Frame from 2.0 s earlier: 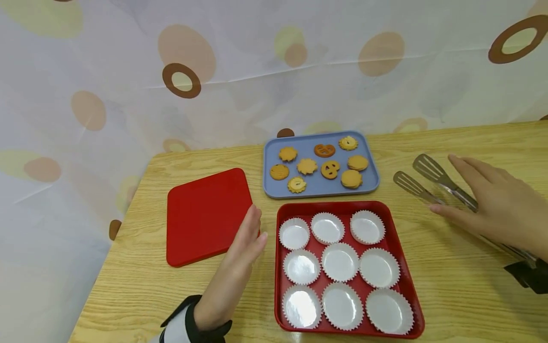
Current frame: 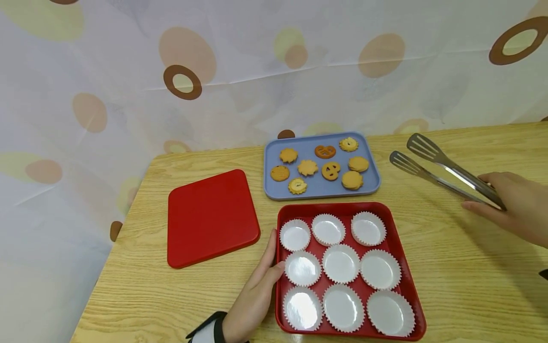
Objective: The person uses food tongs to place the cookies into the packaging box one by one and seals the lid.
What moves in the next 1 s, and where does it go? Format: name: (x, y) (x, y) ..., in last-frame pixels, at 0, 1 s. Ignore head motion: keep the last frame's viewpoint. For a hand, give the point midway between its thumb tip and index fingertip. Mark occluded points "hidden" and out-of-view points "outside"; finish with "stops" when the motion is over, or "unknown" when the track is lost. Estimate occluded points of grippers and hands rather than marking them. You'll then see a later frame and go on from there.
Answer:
metal food tongs: (454, 179) (362, 142)
right hand: (465, 190) (371, 152)

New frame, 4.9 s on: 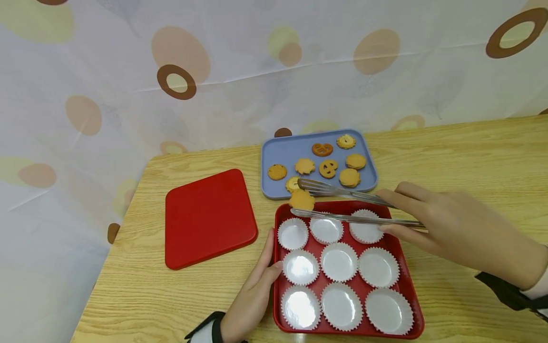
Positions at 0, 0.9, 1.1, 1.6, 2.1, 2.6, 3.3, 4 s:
metal food tongs: (364, 209) (354, 232) (354, 232) (353, 232) (353, 230) (357, 222) (352, 190) (344, 160)
small flower-shaped cookie: (301, 200) (293, 229) (293, 229) (292, 230) (296, 235) stops
right hand: (378, 215) (366, 236) (366, 235) (364, 236) (365, 233) (367, 226) (362, 197) (357, 166)

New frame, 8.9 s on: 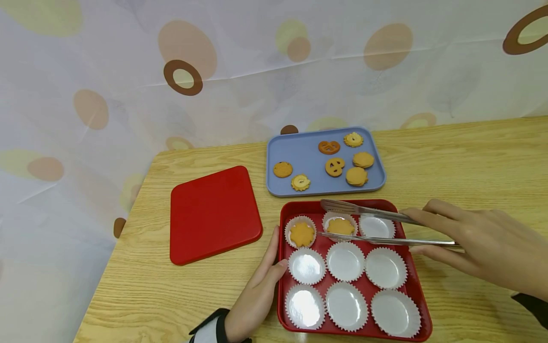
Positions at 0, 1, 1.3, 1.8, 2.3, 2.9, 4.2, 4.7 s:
metal food tongs: (401, 230) (401, 192) (404, 175) (414, 161) (414, 163) (413, 167) (424, 165) (445, 176)
right hand: (407, 234) (411, 199) (419, 183) (427, 170) (426, 172) (424, 175) (436, 173) (455, 178)

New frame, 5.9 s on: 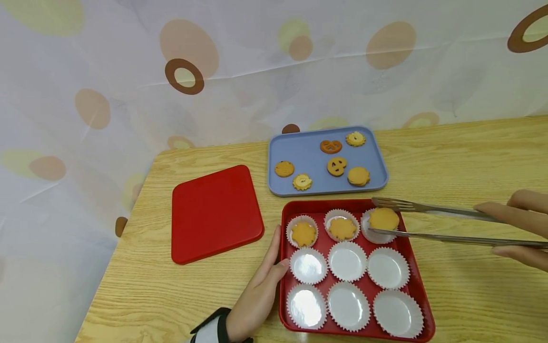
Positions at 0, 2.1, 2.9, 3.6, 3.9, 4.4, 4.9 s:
metal food tongs: hidden (446, 185) (421, 171) (412, 178) stops

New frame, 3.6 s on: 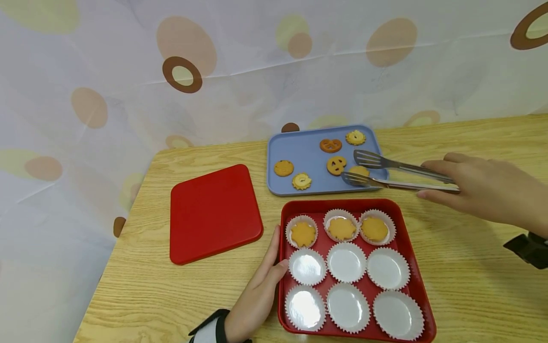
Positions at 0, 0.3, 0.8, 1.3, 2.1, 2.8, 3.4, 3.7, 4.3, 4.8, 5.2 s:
metal food tongs: (413, 177) (412, 178) (413, 178) (412, 175) (400, 200) (384, 245) (375, 259) (375, 260) (374, 261) (380, 248) (389, 215)
round sandwich cookie: (358, 175) (359, 174) (358, 174) (353, 168) (331, 191) (313, 244) (308, 261) (308, 263) (307, 265) stops
right hand: (421, 186) (420, 187) (421, 186) (424, 184) (410, 207) (392, 250) (384, 261) (385, 262) (383, 260) (392, 249) (400, 220)

